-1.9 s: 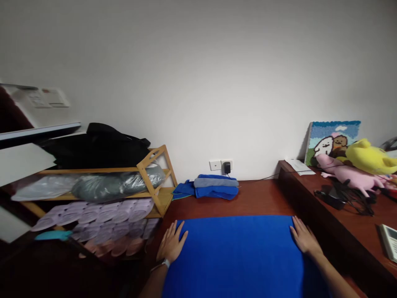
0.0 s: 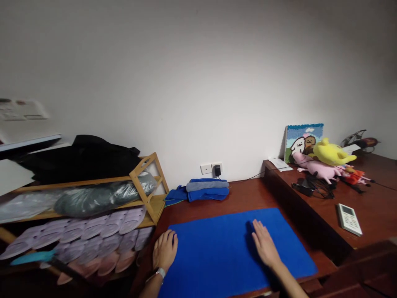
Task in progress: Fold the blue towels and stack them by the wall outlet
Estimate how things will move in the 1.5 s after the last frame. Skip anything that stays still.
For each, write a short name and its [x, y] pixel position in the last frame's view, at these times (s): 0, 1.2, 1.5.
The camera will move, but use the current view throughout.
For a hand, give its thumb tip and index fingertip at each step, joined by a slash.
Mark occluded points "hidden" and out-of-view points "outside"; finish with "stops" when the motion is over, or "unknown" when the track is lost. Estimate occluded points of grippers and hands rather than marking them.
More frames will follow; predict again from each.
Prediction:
left hand: [176, 237]/[176, 233] [182, 277]/[183, 258] [182, 278]/[183, 258]
right hand: [254, 234]/[253, 222] [299, 253]/[299, 238] [298, 252]/[299, 237]

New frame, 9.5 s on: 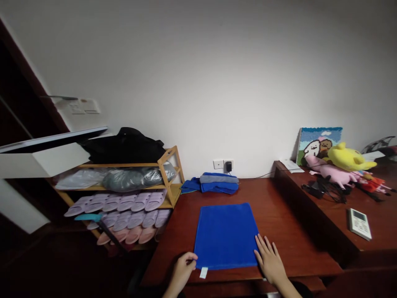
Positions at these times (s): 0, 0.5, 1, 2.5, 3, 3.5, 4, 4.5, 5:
left hand: [199, 257]/[198, 258] [201, 260]/[202, 259] [196, 267]/[200, 267] [241, 228]/[238, 217] [241, 215]/[239, 207] [204, 211]/[202, 204] [240, 220]/[238, 210] [217, 215]/[211, 207] [215, 215]/[211, 207]
right hand: [254, 250]/[255, 235] [258, 254]/[260, 239] [259, 261]/[260, 243] [248, 214]/[252, 207] [248, 215]/[252, 207] [248, 214]/[251, 206] [248, 215]/[252, 206] stops

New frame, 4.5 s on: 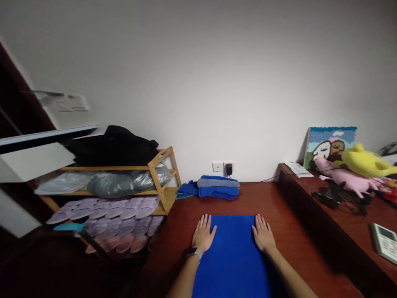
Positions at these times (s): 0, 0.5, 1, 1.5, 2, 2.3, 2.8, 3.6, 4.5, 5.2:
left hand: [216, 226]/[210, 215] [214, 225]/[209, 215] [254, 232]/[253, 220] [213, 224]/[209, 215] [249, 238]/[246, 223] [227, 242]/[222, 227] [218, 245]/[211, 231] [253, 258]/[252, 240] [209, 262]/[205, 243] [244, 295]/[242, 266]
right hand: [253, 226]/[256, 216] [254, 229]/[255, 217] [254, 231]/[255, 220] [253, 230]/[255, 219] [254, 230]/[256, 219] [254, 229]/[256, 219] [257, 240]/[259, 227] [258, 249]/[260, 234] [261, 269]/[265, 251] [260, 272]/[264, 252]

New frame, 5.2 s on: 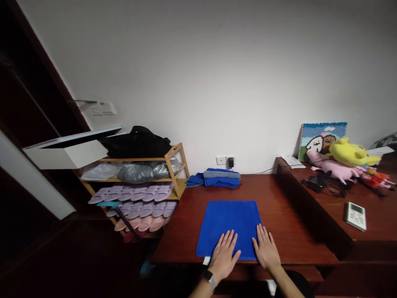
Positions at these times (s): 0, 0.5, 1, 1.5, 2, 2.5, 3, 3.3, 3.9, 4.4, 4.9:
left hand: [239, 252]/[238, 233] [219, 261]/[220, 242] [219, 258]/[224, 243] [224, 257]/[229, 240] [246, 208]/[245, 202] [217, 206]/[213, 199] [217, 206]/[213, 199] [217, 206]/[214, 200] [245, 201]/[244, 196] [223, 197]/[223, 192] unknown
right hand: [252, 239]/[258, 226] [252, 238]/[257, 226] [252, 230]/[255, 219] [247, 207]/[252, 200] stops

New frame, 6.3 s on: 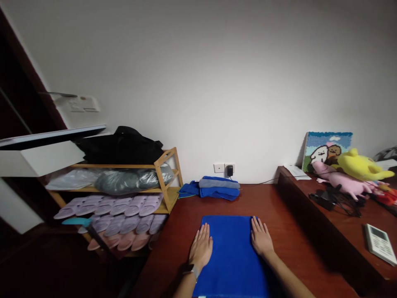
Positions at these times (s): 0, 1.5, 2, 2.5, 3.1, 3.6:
left hand: [209, 236]/[209, 224] [207, 244]/[208, 230] [206, 243]/[207, 228] [255, 253]/[255, 236] [207, 257]/[206, 240] [206, 257]/[205, 240]
right hand: [252, 230]/[253, 219] [253, 238]/[255, 226] [254, 248]/[256, 234] [256, 251]/[256, 237] [256, 250]/[258, 237] [257, 266]/[261, 249]

